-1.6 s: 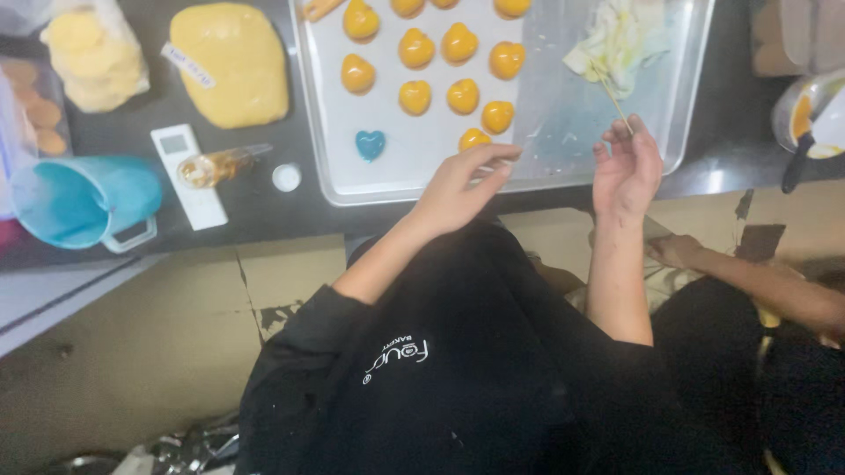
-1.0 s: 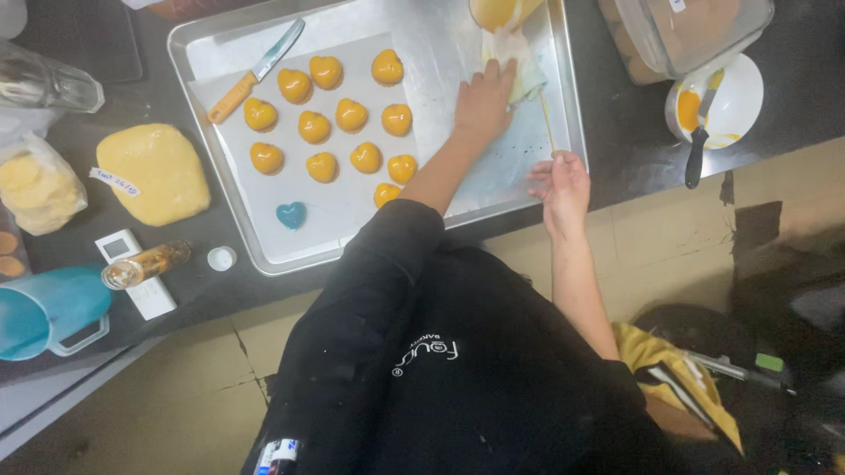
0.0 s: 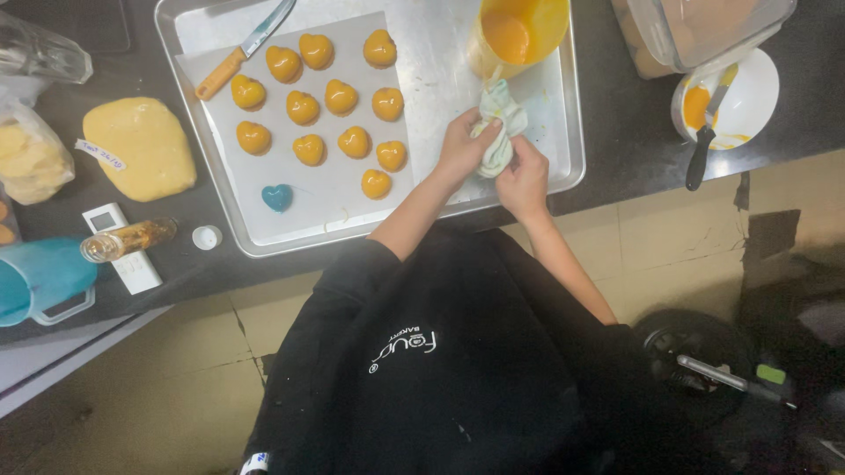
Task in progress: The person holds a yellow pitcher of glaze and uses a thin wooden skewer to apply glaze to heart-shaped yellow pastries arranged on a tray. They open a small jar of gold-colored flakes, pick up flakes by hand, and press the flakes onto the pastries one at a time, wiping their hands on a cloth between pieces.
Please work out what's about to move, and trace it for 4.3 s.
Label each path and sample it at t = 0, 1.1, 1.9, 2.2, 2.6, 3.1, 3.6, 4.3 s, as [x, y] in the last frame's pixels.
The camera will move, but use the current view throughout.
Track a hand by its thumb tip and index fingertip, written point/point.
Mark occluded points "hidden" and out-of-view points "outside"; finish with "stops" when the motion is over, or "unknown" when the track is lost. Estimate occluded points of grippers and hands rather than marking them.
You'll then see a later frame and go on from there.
thin wooden skewer: hidden [525, 135] [501, 129] [511, 113] [508, 121] hidden hidden [492, 142]
pale green stained cloth: [498, 125] [509, 142] [500, 148] [505, 145] [501, 160] [525, 133] [529, 136] [551, 133]
left hand: [501, 122]/[502, 115] [508, 140]/[516, 131] [488, 128]/[481, 118] [501, 136]/[500, 122] [494, 135]/[493, 130] [504, 149]/[501, 149] [491, 173]/[491, 179] [481, 183]/[475, 156]
right hand: [500, 153]/[499, 140] [534, 181]/[528, 183] [525, 147]/[521, 144] [502, 152]/[516, 122] [499, 163]/[505, 160] [524, 133]/[522, 122] [529, 120]/[532, 112] [554, 116]/[566, 109]

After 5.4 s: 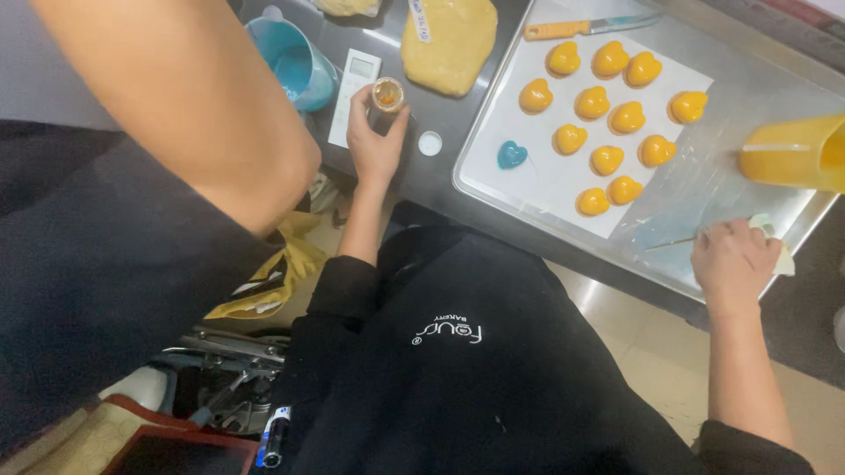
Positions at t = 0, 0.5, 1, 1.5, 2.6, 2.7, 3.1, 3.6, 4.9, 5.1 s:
pale green stained cloth: [766, 247] [748, 259] stops
small clear jar of gold flakes: [385, 103] [424, 122] [405, 123] [416, 120] [404, 103] stops
piece of gold leaf: hidden hidden hidden hidden [474, 116] [491, 122] [515, 159] [535, 192] [559, 211] [560, 212]
left hand: [407, 110]/[376, 86] [441, 130]/[408, 104] [429, 130]/[402, 108] [432, 132]/[401, 104] [423, 117]/[396, 93] [420, 117]/[393, 92] [403, 141]/[374, 114] [525, 190]/[533, 177] [551, 217]/[555, 202] [552, 217]/[556, 204]
right hand: [704, 234]/[705, 239] [450, 145]/[446, 124] [432, 126]/[429, 118] [447, 129]/[442, 116] [481, 126]/[478, 124] [497, 128]/[493, 128] [521, 165]/[515, 164] [536, 196]/[534, 192] [563, 218]/[562, 208] [564, 218]/[563, 210]

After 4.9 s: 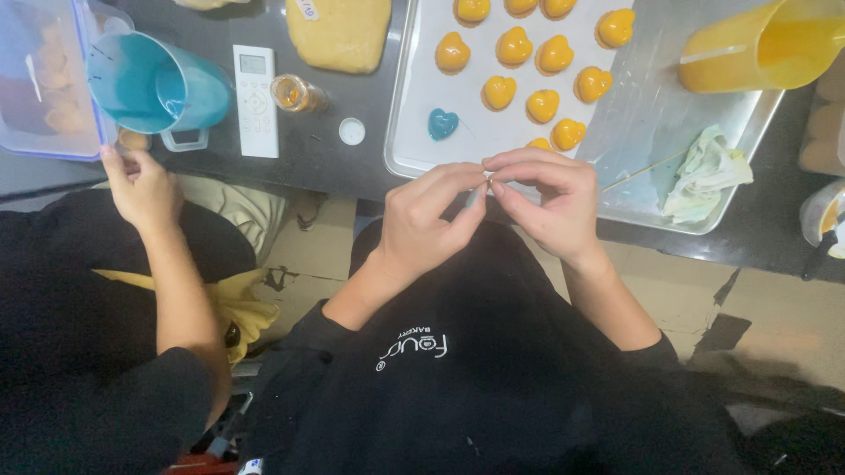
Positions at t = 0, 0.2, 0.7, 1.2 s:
left hand: [480, 192]/[479, 175] [482, 191]/[481, 177] [480, 193]/[481, 179] [463, 187]/[466, 175]
right hand: [497, 187]/[492, 177] [498, 187]/[494, 179] [497, 188]/[497, 182] [523, 178]/[510, 178]

